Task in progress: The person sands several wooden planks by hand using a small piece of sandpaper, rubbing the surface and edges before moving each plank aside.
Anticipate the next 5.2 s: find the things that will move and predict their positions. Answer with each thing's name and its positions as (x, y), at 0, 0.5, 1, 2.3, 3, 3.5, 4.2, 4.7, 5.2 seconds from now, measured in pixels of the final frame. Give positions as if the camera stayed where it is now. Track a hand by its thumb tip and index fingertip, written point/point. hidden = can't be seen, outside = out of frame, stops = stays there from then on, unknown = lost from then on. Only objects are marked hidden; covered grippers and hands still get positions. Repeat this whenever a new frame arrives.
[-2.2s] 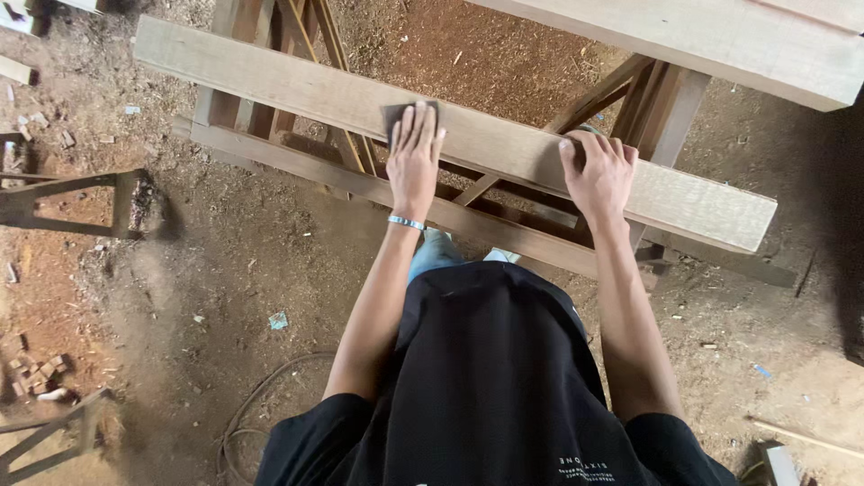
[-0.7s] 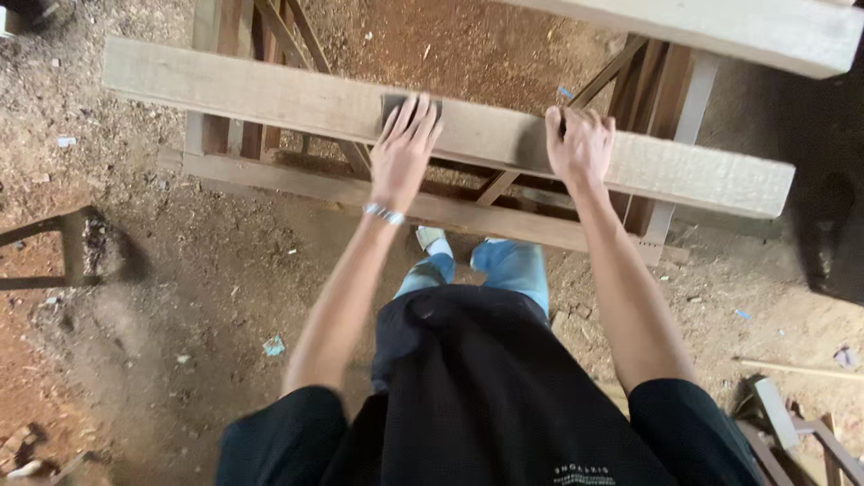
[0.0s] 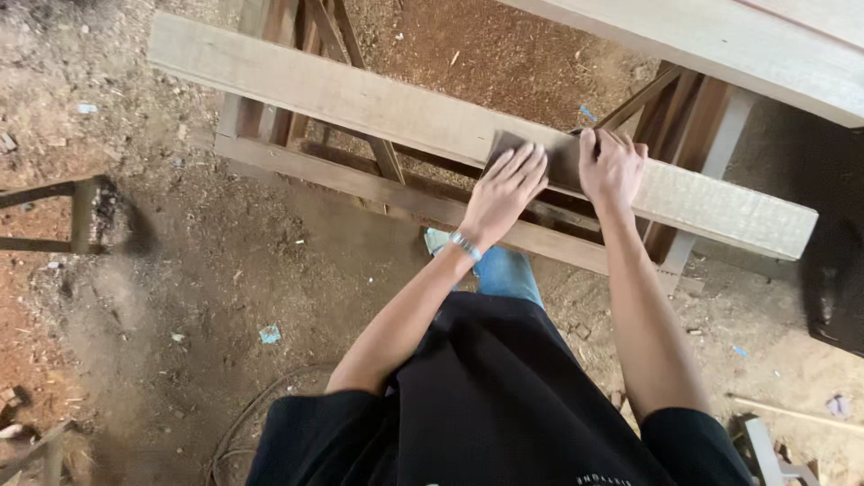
small dark sandpaper piece: (513, 157) (477, 118) (465, 124) (451, 120) (471, 148) (462, 123) (477, 130) (484, 122) (488, 128)
left hand: (537, 175)/(539, 158) (512, 124)/(510, 100) (482, 155)/(493, 131) (470, 127)/(470, 107) (496, 169)/(505, 148) (490, 139)/(489, 119) (500, 149)/(503, 129) (514, 145)/(514, 117) (516, 149)/(513, 119)
right hand: (587, 130)/(592, 141) (596, 128)/(599, 136) (610, 133)/(624, 103) (606, 119)/(601, 135) (602, 130)/(602, 150) (610, 127)/(608, 140) (613, 132)/(607, 141) (611, 135)/(605, 140) (601, 141)/(608, 127)

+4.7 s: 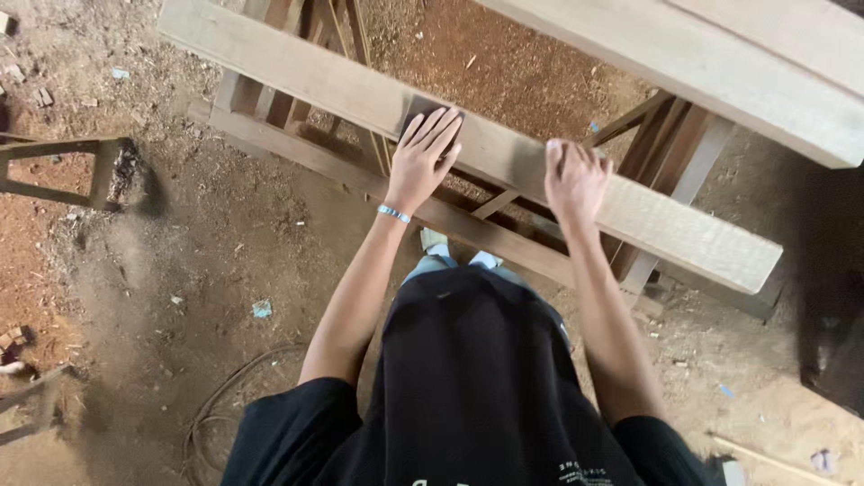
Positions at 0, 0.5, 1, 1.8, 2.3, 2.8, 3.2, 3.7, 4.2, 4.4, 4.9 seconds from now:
small dark sandpaper piece: (429, 120) (432, 126) (427, 119) (339, 106) (292, 103) (368, 137) (328, 110) (442, 155) (436, 143) (488, 168) (453, 133)
left hand: (458, 144)/(458, 117) (460, 148)/(457, 119) (461, 151)/(455, 123) (368, 122)/(370, 101) (314, 115)/(320, 99) (383, 160)/(390, 150) (356, 113)/(342, 90) (456, 174)/(464, 144) (456, 158)/(460, 134) (503, 184)/(506, 161) (478, 144)/(471, 122)
right hand: (556, 142)/(556, 147) (540, 147)/(551, 134) (561, 115)/(598, 59) (496, 139)/(497, 138) (513, 148)/(513, 150) (504, 145)/(509, 141) (501, 127)/(498, 129) (522, 119)/(526, 103) (531, 142)/(533, 130) stops

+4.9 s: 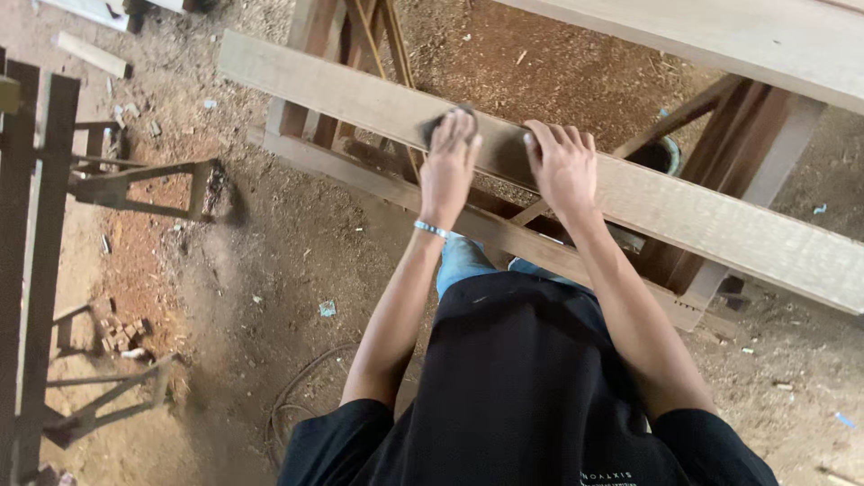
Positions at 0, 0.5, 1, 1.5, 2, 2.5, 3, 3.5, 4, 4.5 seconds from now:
small dark sandpaper piece: (450, 128) (395, 120) (337, 116) (362, 142) (343, 121) (291, 104) (368, 143) (363, 141) (310, 107) (280, 126)
left hand: (477, 138)/(469, 115) (418, 137)/(415, 114) (356, 127)/(355, 104) (377, 166)/(379, 142) (363, 124)/(365, 113) (310, 106)/(308, 87) (378, 173)/(383, 150) (377, 166)/(386, 144) (329, 120)/(333, 103) (297, 149)/(302, 133)
right hand: (529, 137)/(529, 124) (511, 139)/(510, 125) (504, 144)/(506, 137) (526, 143)/(538, 147) (530, 146)/(551, 154) (524, 138)/(536, 145) (522, 145)/(531, 150) (536, 146)/(544, 153) (459, 144)/(468, 132) (427, 121)/(451, 157)

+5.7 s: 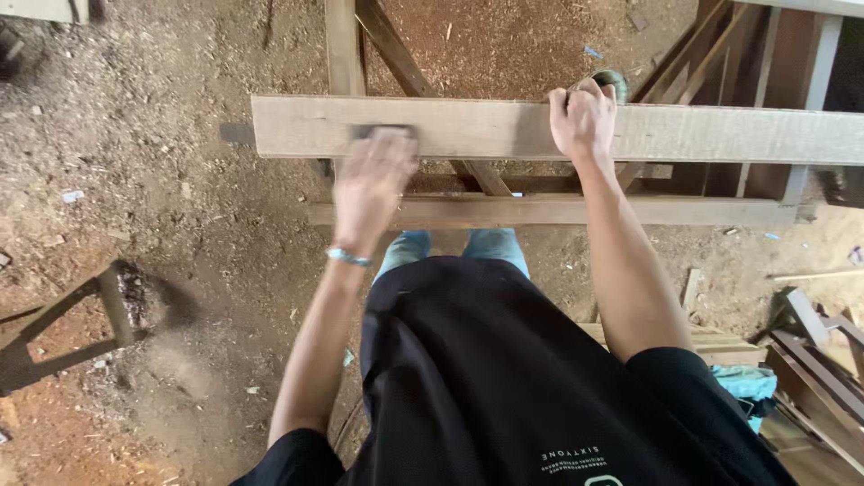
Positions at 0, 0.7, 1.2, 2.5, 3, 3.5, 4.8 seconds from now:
small dark sandpaper piece: (383, 140) (328, 127) (338, 110) (306, 131) (268, 117) (265, 113) (440, 162)
left hand: (401, 161)/(411, 136) (355, 137)/(339, 112) (370, 121)/(364, 89) (321, 139)/(322, 113) (293, 125)/(283, 106) (292, 115)/(278, 91) (415, 145)/(435, 150)
right hand: (559, 86)/(566, 109) (557, 86)/(565, 111) (560, 90)/(556, 102) (564, 89)/(565, 95) (565, 89)/(572, 110) (570, 84)/(578, 101) (499, 140)/(466, 140)

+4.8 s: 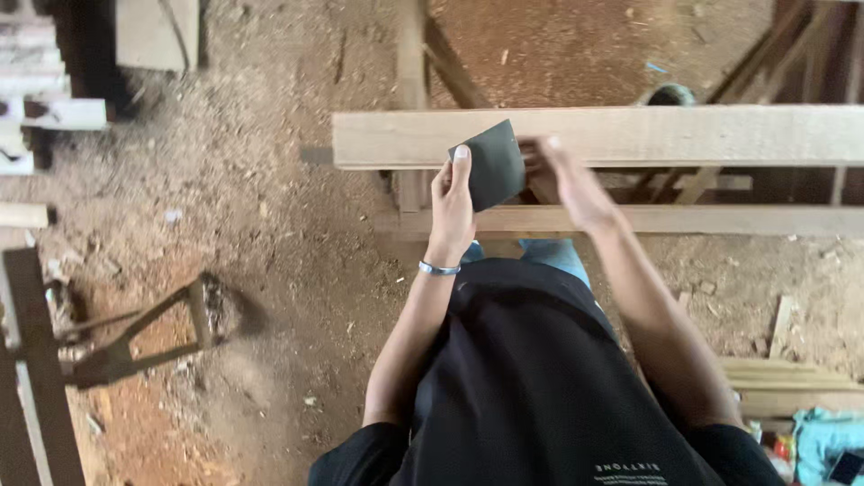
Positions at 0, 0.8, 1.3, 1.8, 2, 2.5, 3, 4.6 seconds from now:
small dark sandpaper piece: (489, 165) (568, 205) (597, 217) (562, 216) (540, 200) (444, 191) (406, 177) (369, 181)
left hand: (464, 149)/(484, 153) (532, 200)/(530, 173) (455, 178)/(440, 141) (366, 181)/(346, 145) (344, 187)/(328, 148) (341, 206)/(310, 140) (334, 198)/(302, 138) (334, 195)/(305, 137)
right hand: (547, 138)/(513, 142) (557, 209)/(553, 186) (584, 217)/(590, 196) (552, 213)/(567, 195) (529, 203)/(531, 185) (439, 214)/(426, 185) (406, 199)/(412, 167) (369, 200)/(355, 186)

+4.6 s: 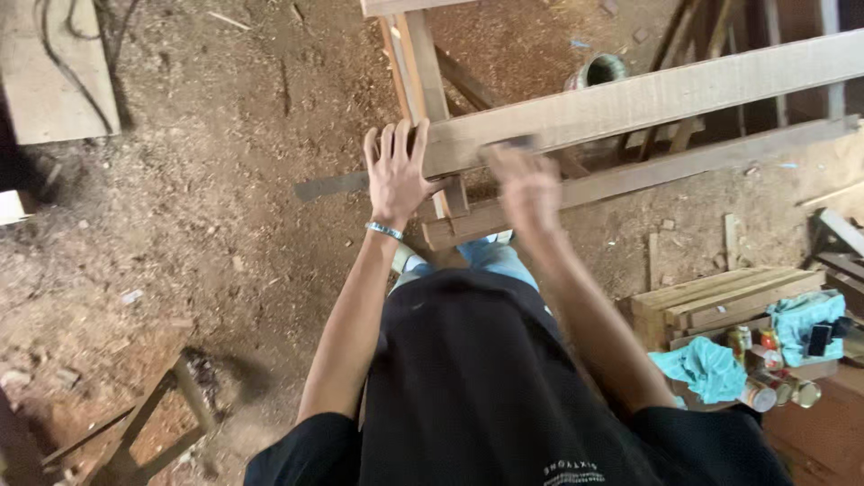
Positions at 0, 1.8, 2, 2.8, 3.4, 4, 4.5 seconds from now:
small dark sandpaper piece: (508, 151) (474, 162) (576, 137) (556, 153) (592, 156) (551, 145) (539, 134)
left hand: (450, 177)/(421, 118) (435, 168)/(432, 121) (466, 179)/(429, 121) (473, 177)/(435, 116) (516, 141)/(495, 109) (542, 172)/(558, 143) (547, 142)/(551, 106)
right hand: (506, 173)/(493, 160) (479, 190)/(466, 159) (581, 153)/(563, 130) (546, 175)/(542, 143) (615, 156)/(602, 147) (688, 62)/(671, 64) (614, 37)/(609, 43)

